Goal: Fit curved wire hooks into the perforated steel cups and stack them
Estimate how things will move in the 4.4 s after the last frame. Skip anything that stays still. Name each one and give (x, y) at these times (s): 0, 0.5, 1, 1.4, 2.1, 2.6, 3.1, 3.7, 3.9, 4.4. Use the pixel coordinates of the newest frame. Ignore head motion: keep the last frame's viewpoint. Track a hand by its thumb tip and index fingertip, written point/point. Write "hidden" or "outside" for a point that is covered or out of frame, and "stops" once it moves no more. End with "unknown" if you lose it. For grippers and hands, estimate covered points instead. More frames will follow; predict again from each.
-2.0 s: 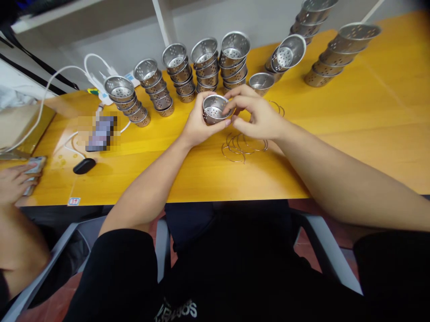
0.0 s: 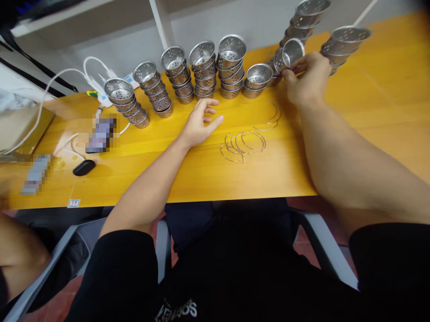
perforated steel cup: (279, 62) (271, 61) (260, 60) (249, 58) (207, 105) (203, 100) (205, 100) (208, 102) stops
perforated steel cup: (292, 54) (285, 53) (276, 52) (266, 50) (231, 92) (226, 103) stops
curved wire hook: hidden hidden hidden hidden hidden hidden hidden (230, 137) (230, 136) (230, 116)
left hand: (217, 120)/(217, 105) (217, 120)/(217, 106) (218, 120)/(218, 106) (219, 118)/(213, 94) (217, 118)/(206, 95) (213, 113)/(198, 92) (214, 115)/(199, 90) (217, 115)/(204, 91) stops

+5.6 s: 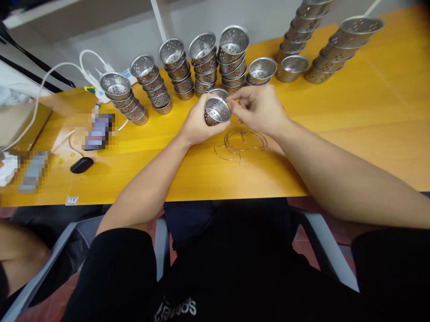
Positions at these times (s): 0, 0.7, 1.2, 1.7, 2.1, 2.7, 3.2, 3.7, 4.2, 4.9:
curved wire hook: (226, 104) (220, 105) (219, 111) (219, 112) (219, 111) (217, 108) (218, 106) (218, 110) (214, 109) hidden
left hand: (228, 126)/(219, 100) (227, 121)/(221, 102) (227, 127)/(224, 102) (229, 123)/(224, 101) (229, 124)/(225, 100) (223, 121)/(216, 92) (223, 123)/(217, 92) (224, 125)/(218, 93) (222, 122)/(218, 93) (216, 109)/(208, 84)
right hand: (217, 105)/(225, 107) (221, 105)/(224, 107) (223, 118)/(232, 107) (221, 119)/(232, 107) (222, 120)/(232, 109) (221, 117)/(225, 110) (222, 118)/(221, 113) (220, 121)/(218, 117) (218, 126)/(207, 114) unknown

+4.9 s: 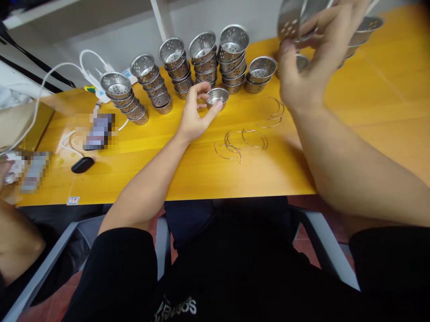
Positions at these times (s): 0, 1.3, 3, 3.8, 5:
perforated steel cup: (217, 98) (216, 99) (208, 110) (208, 106) (208, 104)
left hand: (216, 108)/(208, 84) (218, 110)/(214, 95) (215, 120)/(206, 93) (214, 116)/(203, 84) (218, 110)/(204, 80)

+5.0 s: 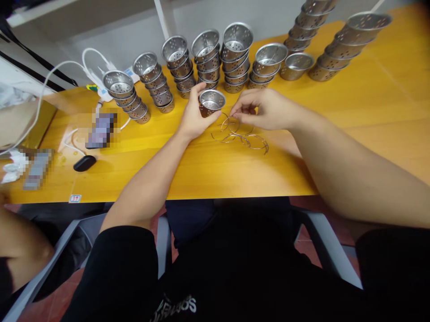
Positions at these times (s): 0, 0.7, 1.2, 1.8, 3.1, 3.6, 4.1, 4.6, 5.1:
perforated steel cup: (212, 102) (214, 103) (225, 108) (223, 111) (217, 106) (218, 106) (218, 106) (218, 105) (289, 29)
curved wire hook: (230, 120) (235, 91) (231, 99) (226, 107) (222, 104) (220, 106) (220, 107) (219, 106) hidden
left hand: (220, 108)/(207, 78) (225, 116)/(215, 89) (231, 123)/(225, 94) (234, 120)/(226, 104) (225, 121)/(217, 90) (224, 122)/(217, 93) (229, 115)/(221, 87) (225, 123)/(217, 91) (220, 107)/(214, 86)
right hand: (225, 124)/(227, 121) (226, 97)/(228, 93) (223, 101)/(220, 96) (219, 102)/(222, 106) (223, 110)/(225, 101) (222, 124)/(217, 114) (223, 124)/(218, 116) (222, 124)/(219, 112) (282, 54)/(287, 43)

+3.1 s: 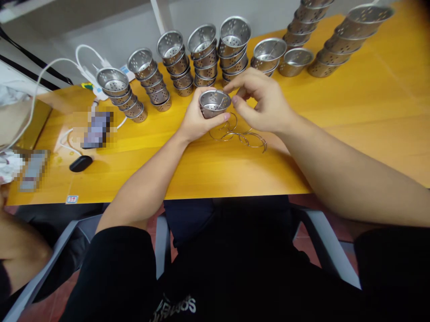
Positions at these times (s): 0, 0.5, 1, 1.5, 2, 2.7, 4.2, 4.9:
perforated steel cup: (214, 104) (214, 104) (215, 104) (216, 103) (287, 22) (274, 41) (278, 43) (278, 43)
perforated steel cup: (296, 62) (296, 62) (296, 62) (296, 62) (296, 62) (296, 62) (291, 76) (216, 100)
left hand: (222, 119)/(215, 88) (222, 120)/(214, 90) (227, 113)/(218, 84) (222, 121)/(215, 88) (217, 105)/(212, 84) (220, 108)/(214, 88) (219, 110)/(215, 92) (225, 116)/(217, 86)
right hand: (220, 108)/(222, 98) (220, 122)/(214, 112) (220, 122)/(215, 114) (219, 122)/(216, 110) (280, 49)/(285, 38) (272, 59)/(277, 47) (282, 84)/(287, 83) (222, 119)/(209, 105)

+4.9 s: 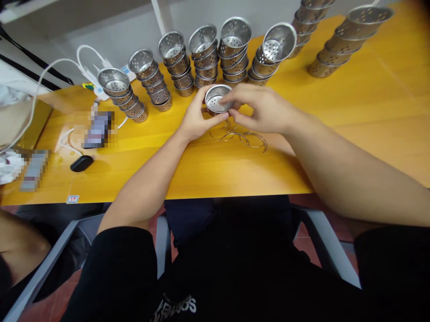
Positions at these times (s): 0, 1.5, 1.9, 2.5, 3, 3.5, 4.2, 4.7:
perforated steel cup: (218, 99) (218, 102) (214, 102) (226, 110) (227, 111) (228, 110) (218, 104) (220, 104)
curved wire hook: hidden (240, 95) (241, 89) (229, 101) (228, 103) (226, 104) (220, 107) (220, 107)
left hand: (226, 116)/(218, 86) (223, 118)/(219, 90) (221, 114)/(215, 90) (230, 132)/(223, 97) (233, 133)/(224, 100) (234, 126)/(225, 100) (228, 117)/(221, 93) (227, 122)/(222, 94)
right hand: (223, 119)/(210, 105) (232, 95)/(240, 96) (229, 91)/(244, 90) (216, 104)/(233, 102) (216, 105)/(233, 104) (217, 104)/(229, 101) (217, 113)/(230, 102) (218, 116)/(230, 101)

